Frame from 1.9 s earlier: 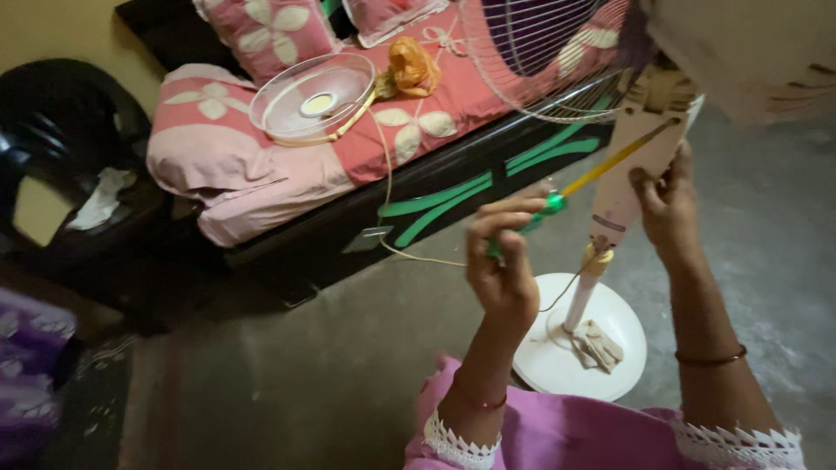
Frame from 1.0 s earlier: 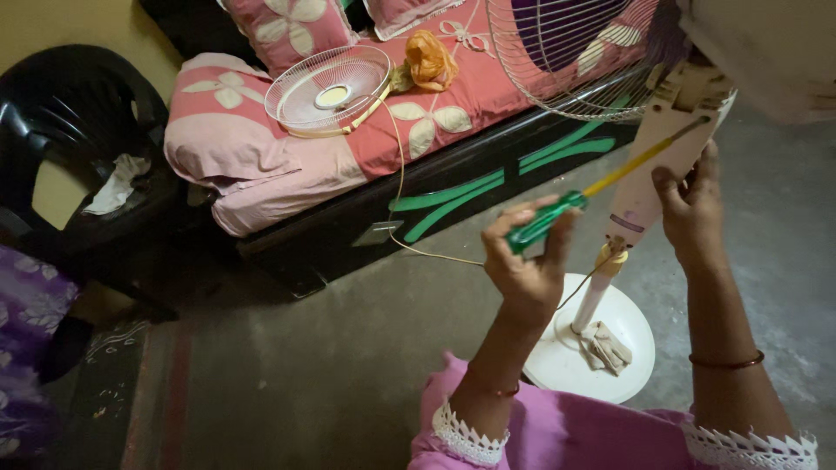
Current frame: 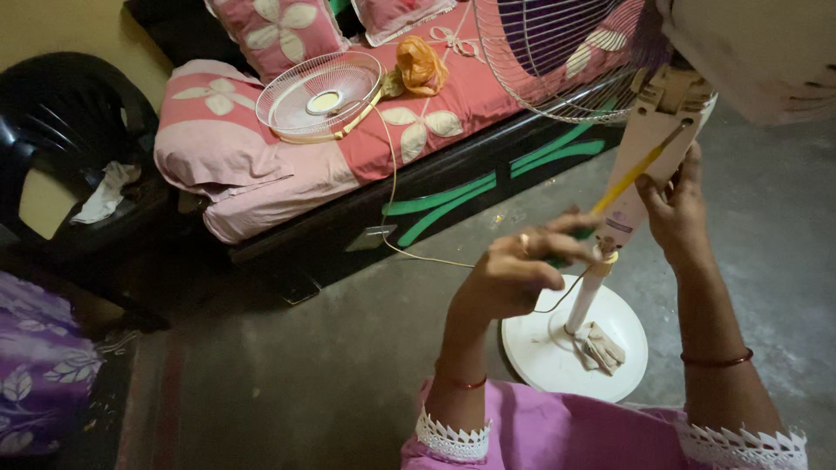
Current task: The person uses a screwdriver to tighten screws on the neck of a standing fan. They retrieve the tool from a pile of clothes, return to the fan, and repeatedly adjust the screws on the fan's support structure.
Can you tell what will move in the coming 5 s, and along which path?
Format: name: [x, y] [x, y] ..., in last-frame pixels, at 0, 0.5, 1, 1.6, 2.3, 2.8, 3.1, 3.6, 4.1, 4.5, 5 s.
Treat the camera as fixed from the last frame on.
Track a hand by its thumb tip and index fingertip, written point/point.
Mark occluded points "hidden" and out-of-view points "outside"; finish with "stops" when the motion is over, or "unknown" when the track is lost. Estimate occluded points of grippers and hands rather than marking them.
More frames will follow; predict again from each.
green-handled screwdriver with yellow shaft: [609, 198] [557, 194] [590, 198] [619, 214] [591, 197] [587, 198] [607, 206] [595, 226] [594, 208] [593, 184] [595, 206]
left hand: [567, 283]/[545, 285] [520, 259]/[500, 266] [566, 255]/[543, 274] [597, 288]/[584, 299] [561, 261]/[531, 275] [548, 245]/[534, 263] [589, 280]/[560, 293] [599, 279]/[579, 281] [593, 274]/[543, 234] [548, 238]/[545, 233] [552, 273]/[538, 296]
right hand: [643, 177]/[677, 132] [641, 183]/[676, 138] [640, 180]/[682, 133] [641, 182]/[683, 134] [638, 182]/[682, 133] [645, 181]/[674, 137] [670, 175]/[681, 144] [591, 213]/[588, 202] [603, 192]/[601, 187] [618, 184]/[615, 161] [629, 179]/[626, 151]

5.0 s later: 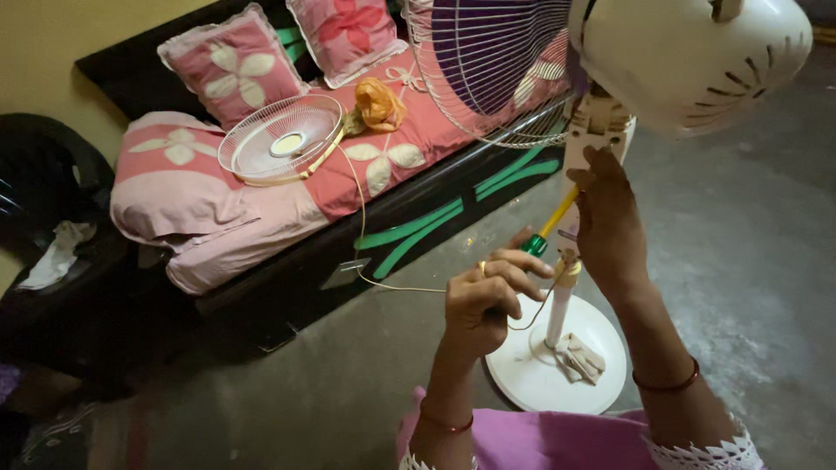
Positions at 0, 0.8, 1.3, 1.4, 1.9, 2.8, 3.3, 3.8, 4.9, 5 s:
green-handled screwdriver with yellow shaft: [551, 225] [558, 228] [553, 221] [551, 226] [566, 222] [469, 275] [457, 276] [543, 240] [555, 254] [565, 232]
left hand: [519, 290]/[507, 313] [533, 307]/[506, 329] [510, 291]/[507, 308] [505, 294]/[504, 317] [536, 295]/[519, 318] [386, 235]/[415, 251] [385, 237]/[409, 247] [392, 236]/[404, 236] [475, 224]/[491, 222] [482, 225]/[495, 220]
right hand: [581, 197]/[574, 172] [591, 196]/[585, 176] [592, 199]/[582, 177] [584, 206]/[575, 183] [606, 196]/[612, 148] [494, 283]/[495, 293] [480, 292]/[487, 288] [532, 250]/[532, 254] [526, 246]/[541, 242] [542, 228]/[559, 222]

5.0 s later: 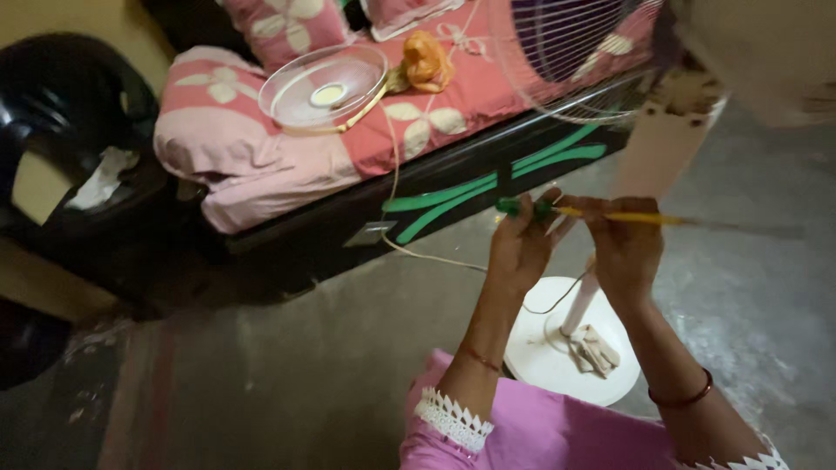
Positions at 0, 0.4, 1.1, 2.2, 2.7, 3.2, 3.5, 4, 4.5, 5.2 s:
green-handled screwdriver with yellow shaft: [614, 217] [647, 197] [636, 195] [600, 204] [614, 221] [654, 225] [688, 230] [745, 251] [771, 247] outside
left hand: [523, 201]/[538, 197] [533, 216]/[553, 223] [569, 246]/[573, 231] [529, 242]/[536, 211] [582, 260]/[600, 236] [616, 284]/[652, 247] [657, 288]/[691, 251] [688, 264]/[678, 197] [651, 239]/[628, 179] [648, 234]/[614, 172]
right hand: [591, 209]/[611, 206] [638, 192]/[649, 185] [631, 195]/[638, 189] [640, 180]/[636, 179] [652, 179]/[633, 164] [696, 166]/[668, 148] [698, 201]/[729, 166] [716, 178]/[723, 165] [741, 172]/[754, 146] [763, 155]/[771, 152]

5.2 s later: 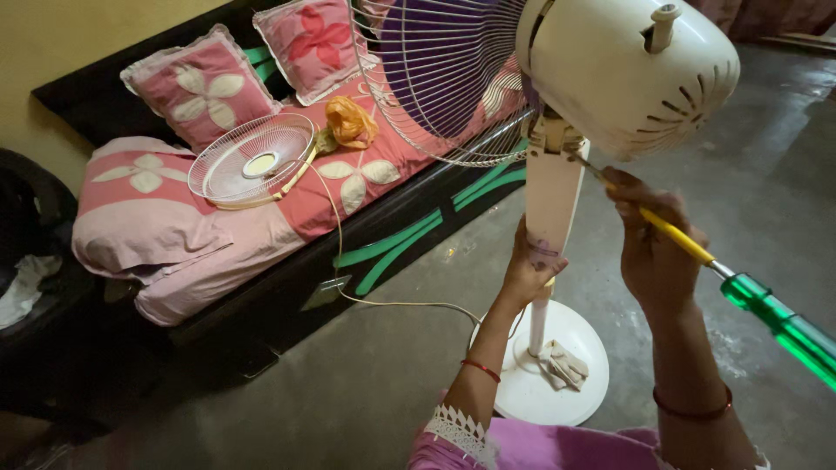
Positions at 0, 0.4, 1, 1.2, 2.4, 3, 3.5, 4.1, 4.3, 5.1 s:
green-handled screwdriver with yellow shaft: [705, 258] [737, 256] [733, 249] [726, 256] [689, 266] [658, 272] [684, 272] [629, 286] [562, 284] [585, 273]
left hand: [567, 264]/[525, 213] [560, 262]/[527, 216] [560, 264]/[531, 215] [560, 264]/[531, 215] [561, 264]/[531, 216] [561, 264]/[534, 214] [561, 264]/[532, 215] [562, 266]/[532, 215] [559, 266]/[530, 217] [559, 369]/[524, 282]
right hand: [624, 197]/[630, 194] [650, 194]/[654, 191] [644, 196]/[647, 196] [638, 197]/[643, 194] [614, 208]/[618, 197] [609, 201]/[613, 199] [627, 202]/[629, 205] [597, 217]/[597, 212] [565, 233]/[562, 220] [556, 213]/[574, 200]

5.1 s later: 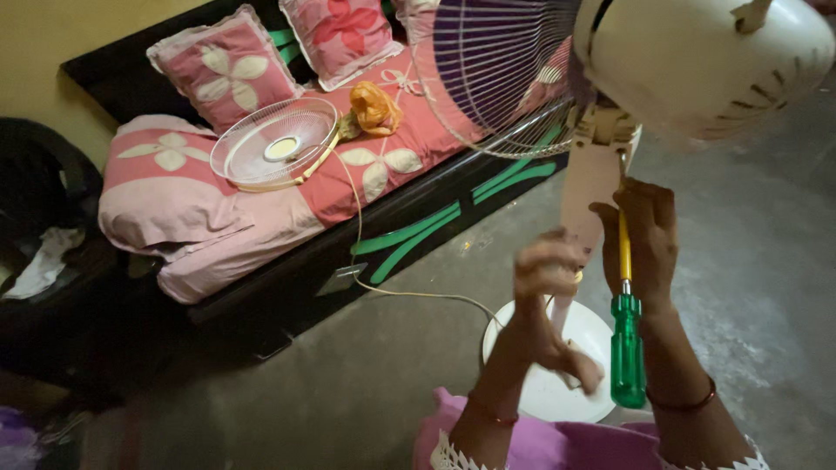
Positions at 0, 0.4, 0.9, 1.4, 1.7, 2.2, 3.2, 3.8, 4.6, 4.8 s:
green-handled screwdriver with yellow shaft: [626, 272] [610, 250] [587, 239] [583, 240] [566, 243] [584, 247] [562, 225] [574, 231] stops
left hand: [598, 369]/[566, 278] [621, 350]/[587, 329] [594, 332]/[574, 301] [577, 335]/[568, 295] [556, 306]/[532, 289] [584, 362]/[567, 297] [434, 280]/[469, 186] [453, 279]/[486, 195] [470, 265]/[488, 184] [527, 282]/[503, 189]
right hand: [598, 208]/[620, 195] [592, 210]/[612, 188] [581, 228]/[578, 215] [567, 231]/[584, 229] [567, 240]/[554, 214] [553, 238]/[567, 237] [505, 308]/[516, 237] [528, 308]/[520, 230] [537, 294]/[531, 246] [581, 241]/[568, 201]

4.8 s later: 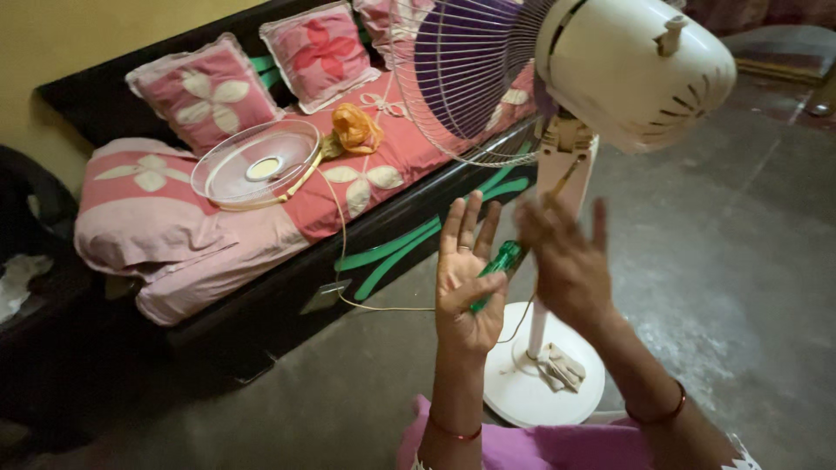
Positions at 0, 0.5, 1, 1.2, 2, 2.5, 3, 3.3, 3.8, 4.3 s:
green-handled screwdriver with yellow shaft: [525, 235] [473, 255] [525, 250] [523, 258] [518, 254] [523, 240] [470, 296] [460, 291] [465, 284] [477, 266]
small beige cleaning rag: [560, 368] [560, 368] [560, 368] [560, 368] [560, 368] [560, 368] [560, 368] [560, 368] [537, 367] [594, 234]
left hand: [485, 276]/[462, 197] [414, 310]/[430, 253] [478, 324]/[514, 293] [482, 340]/[521, 315] [472, 327]/[517, 284] [477, 324]/[517, 279] [453, 323]/[473, 304] [444, 323]/[460, 302] [446, 317]/[463, 297] [443, 316]/[462, 291]
right hand: [536, 245]/[522, 209] [522, 230]/[519, 203] [554, 206]/[556, 185] [555, 204]/[555, 179] [565, 215]/[564, 190] [575, 198]/[600, 181] [548, 283]/[549, 263] [538, 351]/[537, 343] [516, 386]/[519, 372] [603, 250]/[614, 241]

